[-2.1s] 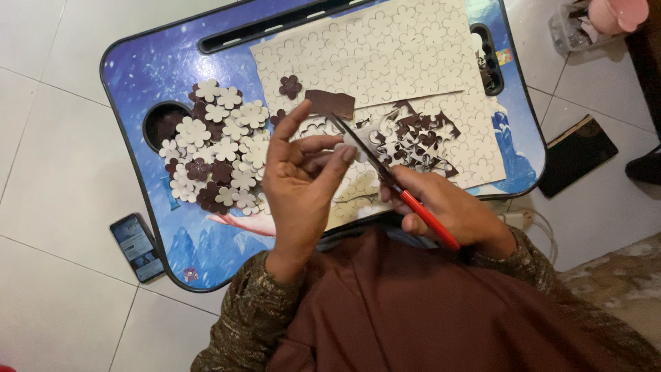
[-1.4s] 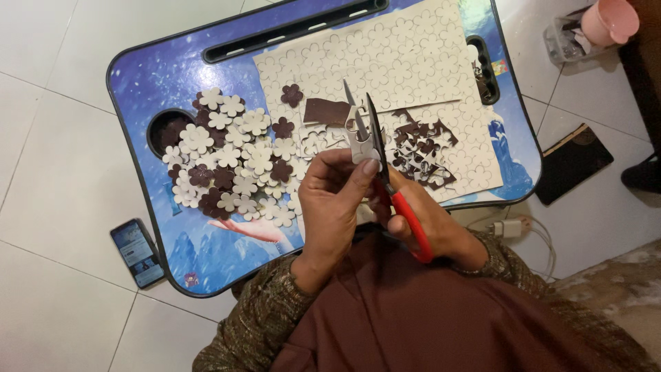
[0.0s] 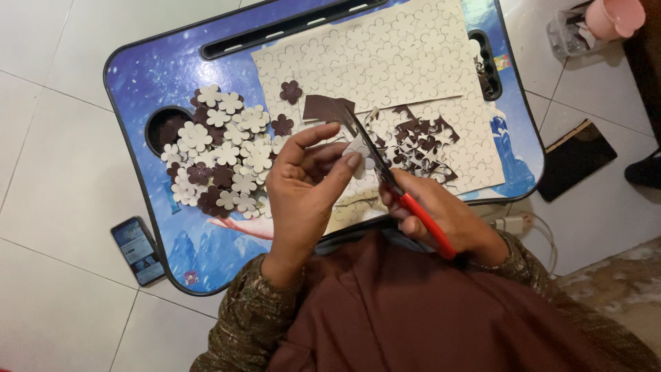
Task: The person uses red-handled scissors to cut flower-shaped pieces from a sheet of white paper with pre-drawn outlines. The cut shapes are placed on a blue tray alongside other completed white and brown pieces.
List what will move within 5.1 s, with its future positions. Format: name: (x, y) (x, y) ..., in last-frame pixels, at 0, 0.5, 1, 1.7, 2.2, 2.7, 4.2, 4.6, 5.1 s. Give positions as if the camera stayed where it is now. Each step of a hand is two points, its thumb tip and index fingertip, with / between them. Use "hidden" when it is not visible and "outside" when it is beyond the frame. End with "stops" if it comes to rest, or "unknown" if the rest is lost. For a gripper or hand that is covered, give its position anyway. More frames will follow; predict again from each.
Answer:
small white paper flower: (357, 154) (349, 158) (358, 161) (350, 157) (339, 158) (340, 156) (374, 158) (369, 160) (358, 163)
left hand: (351, 160)/(335, 129) (336, 153)/(318, 122) (364, 167)/(338, 125) (348, 163)/(319, 119) (332, 156)/(297, 112) (336, 154)/(303, 117) (369, 163)/(366, 146) (360, 163)/(356, 142) (348, 160)/(338, 131)
right hand: (412, 227)/(387, 204) (412, 232)/(405, 216) (411, 230)/(378, 187) (417, 232)/(393, 208) (415, 238)/(402, 219) (413, 236)/(402, 219) (408, 219)/(372, 183) (415, 218)/(383, 200) (418, 222)/(394, 210)

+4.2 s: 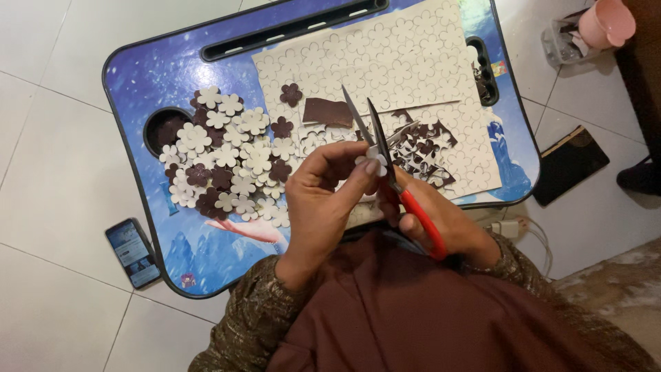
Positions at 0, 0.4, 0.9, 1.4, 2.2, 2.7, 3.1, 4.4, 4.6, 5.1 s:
red-handled scissors: (393, 180) (392, 181) (391, 186) (392, 188) (410, 166) (412, 157) (420, 119) (425, 134) (417, 133) (406, 158)
small white paper flower: (373, 161) (367, 163) (357, 166) (351, 169) hidden hidden hidden hidden hidden hidden
brown-backed paper strip with flower outlines: (328, 113) (328, 113) (328, 113) (328, 113) (343, 112) (343, 93) (356, 150) (351, 153) stops
left hand: (368, 166)/(364, 149) (359, 166)/(354, 145) (347, 163)/(337, 134) (343, 165)/(332, 139) (326, 128)/(335, 96) (344, 104)/(341, 87) (358, 151)/(340, 138) (356, 169)/(351, 138) (356, 161)/(348, 128) (353, 162)/(342, 135)
right hand: (407, 222)/(370, 186) (413, 221)/(382, 203) (416, 225)/(392, 214) (411, 232)/(401, 216) (412, 199)/(408, 192) (427, 186)/(403, 183) (442, 120)/(402, 150) (439, 141)/(409, 169) (431, 141)/(404, 170) (426, 192)/(383, 178)

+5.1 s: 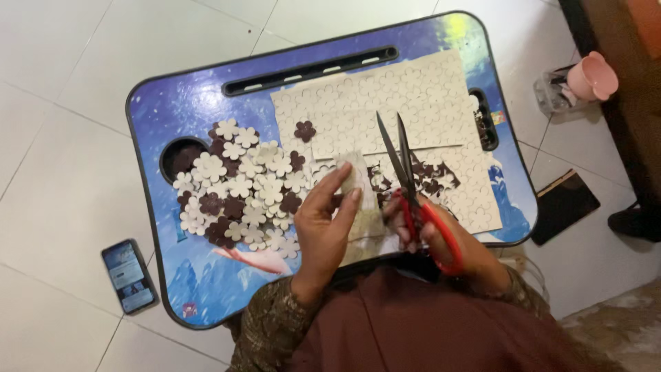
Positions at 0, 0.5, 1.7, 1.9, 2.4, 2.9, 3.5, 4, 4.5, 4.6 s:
red-handled scissors: (410, 194) (405, 220) (409, 228) (409, 228) (411, 230) (412, 233) (414, 244) (417, 250) (416, 241) (415, 239)
brown-backed paper strip with flower outlines: (356, 184) (376, 201) (374, 203) (375, 202) (382, 207) (378, 208) (371, 216) (371, 224) (370, 225) (378, 223)
left hand: (358, 194)/(348, 168) (378, 213)/(373, 184) (371, 218)/(373, 199) (373, 219)/(377, 203) (381, 224)/(384, 204) (368, 230)/(381, 217) (353, 231)/(367, 223) (356, 227)/(362, 216) (371, 223)/(366, 205) (373, 223)/(368, 204)
right hand: (430, 230)/(386, 211) (418, 265)/(385, 215) (427, 272)/(411, 251) (425, 274)/(401, 247) (425, 276)/(394, 223) (433, 279)/(405, 249) (439, 290)/(418, 263) (434, 295)/(423, 262) (440, 285)/(405, 246) (440, 279)/(398, 249)

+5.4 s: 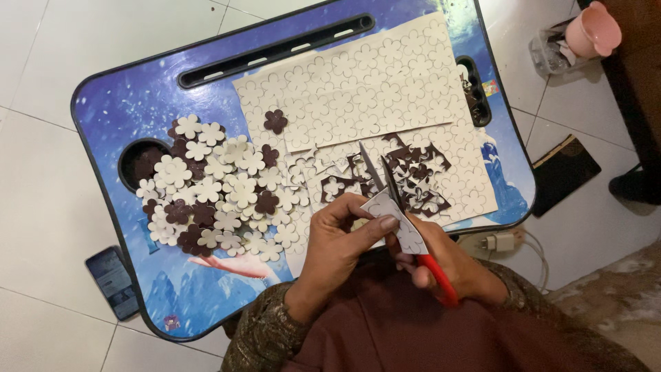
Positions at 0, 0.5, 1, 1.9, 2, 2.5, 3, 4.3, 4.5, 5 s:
red-handled scissors: (405, 219) (409, 222) (409, 225) (406, 233) (405, 233) (403, 226) (408, 228) (410, 235) (410, 238) (411, 243)
brown-backed paper strip with flower outlines: (396, 221) (393, 227) (387, 232) (360, 210) (358, 211) (340, 202) (351, 207) (347, 197) (345, 190) (352, 187)
left hand: (387, 221)/(380, 220) (385, 217)/(380, 200) (383, 222)/(376, 200) (357, 209)/(353, 191) (355, 208)/(350, 192) (348, 198)/(303, 150) (377, 209)/(337, 159) (367, 215)/(329, 160) (361, 213)/(319, 156) (353, 210)/(311, 155)
right hand: (426, 276)/(394, 248) (430, 275)/(388, 207) (433, 274)/(379, 224) (436, 271)/(413, 259) (434, 274)/(414, 261) (428, 270)/(408, 255) (438, 272)/(387, 239) (437, 281)/(414, 258) (439, 287)/(420, 263) (434, 292)/(422, 267)

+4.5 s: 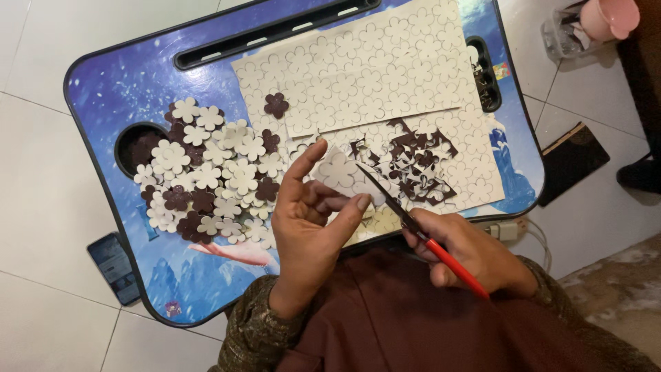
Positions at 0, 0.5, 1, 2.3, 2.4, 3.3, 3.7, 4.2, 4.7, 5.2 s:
brown-backed paper strip with flower outlines: (347, 178) (355, 175) (361, 196) (381, 206) (383, 210) (357, 203) (346, 196) (343, 180) (351, 186) (351, 184)
left hand: (364, 201)/(321, 142) (356, 198)/(313, 141) (382, 203)/(366, 176) (395, 205)/(390, 180) (396, 211)/(389, 187) (367, 205)/(344, 161) (352, 200)/(327, 157) (367, 194)/(310, 139) (374, 203)/(325, 144) (375, 204)/(323, 143)
right hand: (442, 276)/(422, 252) (436, 281)/(424, 256) (446, 268)/(389, 233) (442, 263)/(390, 215) (444, 268)/(398, 192) (452, 267)/(406, 242) (448, 272)/(417, 252) (424, 266)/(394, 236) (423, 274)/(389, 224) (425, 272)/(400, 234)

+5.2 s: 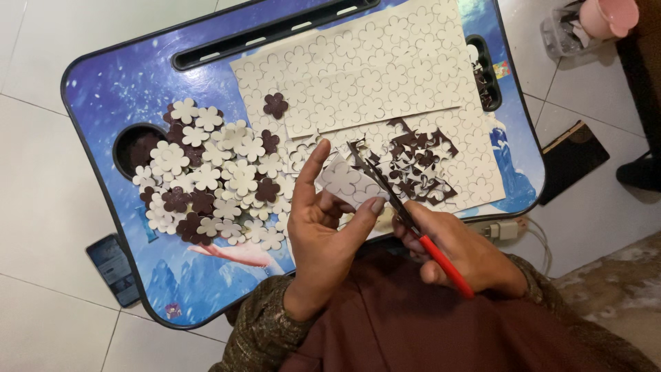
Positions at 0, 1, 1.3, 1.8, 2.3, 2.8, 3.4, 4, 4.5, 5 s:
brown-backed paper strip with flower outlines: (351, 184) (376, 167) (380, 171) (362, 186) (365, 196) (364, 194) (364, 190) (363, 180) (377, 181) (381, 179)
left hand: (376, 204)/(323, 143) (349, 195)/(290, 141) (347, 194)/(290, 142) (379, 206)/(343, 155) (390, 205)/(383, 193) (379, 200)/(369, 185) (374, 205)/(351, 166) (354, 196)/(331, 161) (377, 206)/(351, 162) (372, 205)/(340, 158)
right hand: (426, 272)/(400, 234) (433, 279)/(414, 253) (432, 281)/(415, 256) (440, 269)/(387, 220) (423, 269)/(377, 201) (432, 272)/(384, 204) (440, 268)/(393, 231) (429, 274)/(409, 251) (428, 274)/(393, 220) (431, 272)/(408, 244)

